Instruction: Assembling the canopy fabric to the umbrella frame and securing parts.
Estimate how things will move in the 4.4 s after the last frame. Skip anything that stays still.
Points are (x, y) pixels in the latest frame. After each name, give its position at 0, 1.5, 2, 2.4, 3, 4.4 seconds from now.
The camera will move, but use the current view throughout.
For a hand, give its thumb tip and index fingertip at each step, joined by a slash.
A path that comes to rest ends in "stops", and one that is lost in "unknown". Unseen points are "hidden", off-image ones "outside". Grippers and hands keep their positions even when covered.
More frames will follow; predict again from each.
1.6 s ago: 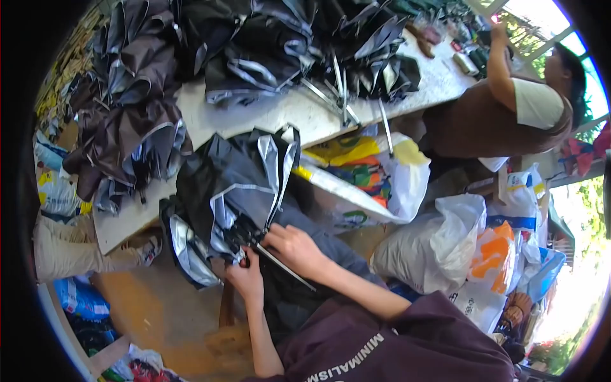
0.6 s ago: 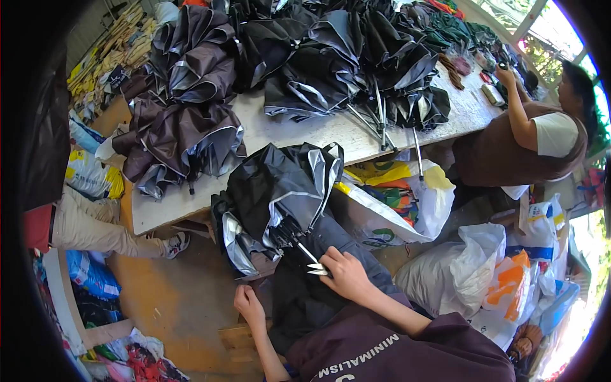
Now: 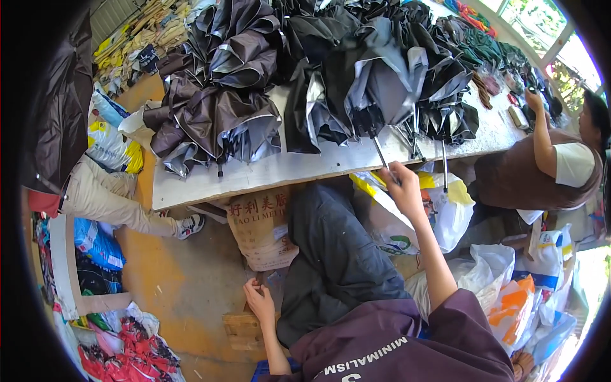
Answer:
black umbrella with silver lining: (370, 84) (426, 49) stops
black umbrella with silver lining: (309, 107) (342, 90) (374, 84) (393, 87) (397, 93) (397, 93)
black umbrella with silver lining: (307, 40) (307, 40) (307, 40) (307, 40) (318, 45) (342, 155)
small thread snips: (393, 178) (334, 85) hidden hidden hidden hidden
left hand: (262, 289)/(255, 281) (265, 298)/(259, 291) (268, 299)/(262, 292) (261, 301)/(257, 293) (265, 287)/(260, 278) (321, 210)/(313, 205)
right hand: (385, 172)/(387, 178) (334, 90)/(336, 75) (374, 104)/(370, 96) (373, 93)/(364, 78) (299, 87)/(311, 88) (326, 194)/(321, 203)

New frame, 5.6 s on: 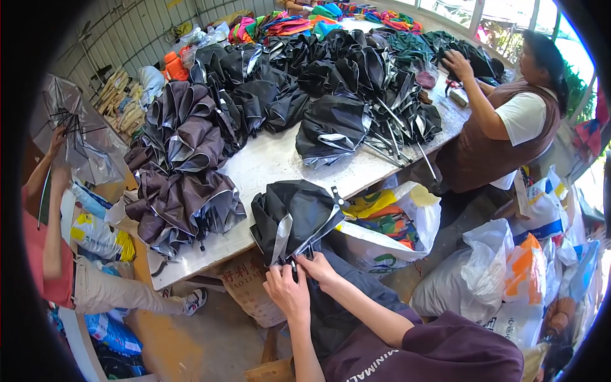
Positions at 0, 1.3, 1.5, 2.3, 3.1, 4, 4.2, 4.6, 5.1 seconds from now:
black umbrella with silver lining: (294, 220) (282, 193) (296, 229) (311, 228) (305, 241) (306, 241) (302, 243) (300, 244) (297, 243)
small thread snips: hidden (367, 232) (353, 263) (351, 275) (332, 283) (332, 250) (334, 265) (307, 285) (304, 281)
left hand: (299, 269)/(293, 272) (300, 321)/(284, 306) (302, 324)/(289, 311) (300, 267)/(304, 258) (291, 286)/(288, 284) (285, 288)/(282, 287) stops
right hand: (296, 254)/(297, 263) (354, 236)/(345, 223) (345, 265)/(338, 253) (349, 280)/(340, 264) (331, 293)/(324, 273) (330, 254)/(323, 235) (329, 270)/(325, 254) (305, 292)/(303, 283) (304, 288)/(304, 281)

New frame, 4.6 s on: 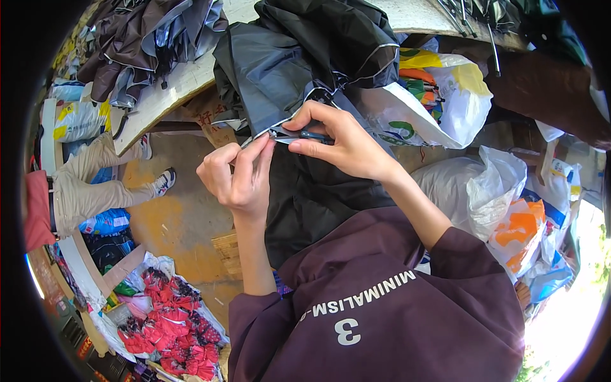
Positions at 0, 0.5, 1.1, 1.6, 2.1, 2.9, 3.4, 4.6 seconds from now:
small thread snips: (298, 137) (295, 129) (301, 120) (294, 125) (373, 136) (373, 140) (299, 143) (283, 157)
left hand: (267, 138)/(262, 138) (266, 137)/(261, 136) (265, 137)/(256, 137) (265, 137)/(258, 136) (257, 128)/(249, 125) (267, 134)/(265, 129) (261, 142)/(256, 138) (257, 147)/(251, 141)
right hand: (293, 148)/(293, 132) (293, 140)/(296, 129) (298, 135)/(302, 125) (292, 137)/(298, 127) (363, 142)/(364, 129) (363, 148)/(363, 134) (299, 157)/(296, 133) (274, 157)/(269, 149)

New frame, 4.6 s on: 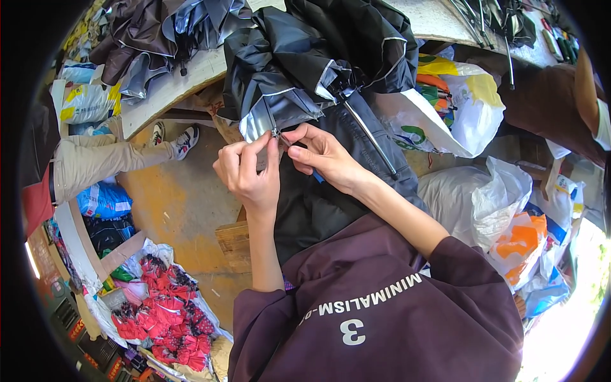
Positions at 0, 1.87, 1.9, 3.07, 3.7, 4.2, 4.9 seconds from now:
black umbrella with silver lining: (317, 59) (276, 60) (278, 61) (292, 56) (294, 56) (291, 50) (275, 44)
small thread snips: (298, 153) (266, 145) (267, 145) (267, 136) (265, 135) (262, 131) (254, 119)
left hand: (272, 140)/(267, 134) (261, 145)/(253, 139) (262, 145)/(255, 139) (254, 150)/(245, 147) (256, 150)/(246, 148) (259, 153)/(249, 152) (247, 140)/(237, 144)
right hand: (289, 152)/(284, 144) (270, 142)/(254, 135) (272, 141)/(256, 135) (268, 152)/(264, 132) (266, 149)/(266, 132) (266, 144)/(266, 135) (256, 137)/(251, 123)

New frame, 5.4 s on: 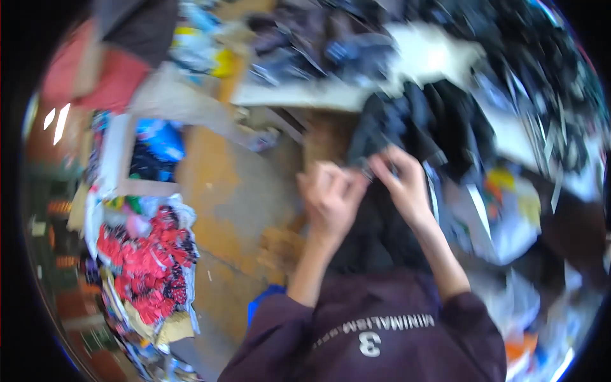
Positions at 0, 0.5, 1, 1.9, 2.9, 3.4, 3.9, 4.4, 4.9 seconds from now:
black umbrella with silver lining: (422, 129) (416, 140) (418, 142) (425, 137) stops
small thread snips: (387, 169) (387, 191) (440, 210) (418, 205) (425, 204) (430, 201) (437, 187) (443, 174) (440, 179)
left hand: (362, 179)/(353, 181) (355, 182)/(348, 175) (354, 183)/(350, 172) (336, 197)/(369, 173) (330, 213)/(381, 179) (326, 214)/(384, 183) (354, 203)/(395, 172) (363, 194)/(413, 159) (361, 201)/(409, 160)
right hand: (372, 162)/(373, 168) (382, 197)/(386, 188) (428, 204)/(440, 191) (399, 206)/(411, 183) (396, 197)/(399, 190) (407, 193)/(400, 193) (402, 196)/(407, 180) (420, 164)/(418, 163) (422, 162)/(415, 165)

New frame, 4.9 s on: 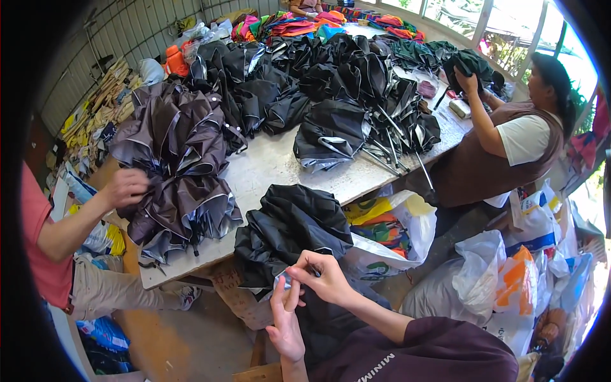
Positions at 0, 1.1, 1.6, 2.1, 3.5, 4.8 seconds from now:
small thread snips: (313, 270) (323, 268) (321, 273) (329, 270) (308, 282) (307, 276)
left hand: (262, 327)/(281, 275) (250, 330)/(281, 276) (262, 341)/(274, 280) (244, 334)/(281, 280) (256, 343)/(268, 288) (267, 358)/(273, 291)
right hand: (290, 270)/(289, 274) (299, 274)/(296, 279) (296, 279)/(297, 281) (304, 272)/(307, 282) (286, 297)/(276, 288) (285, 282)/(282, 292)

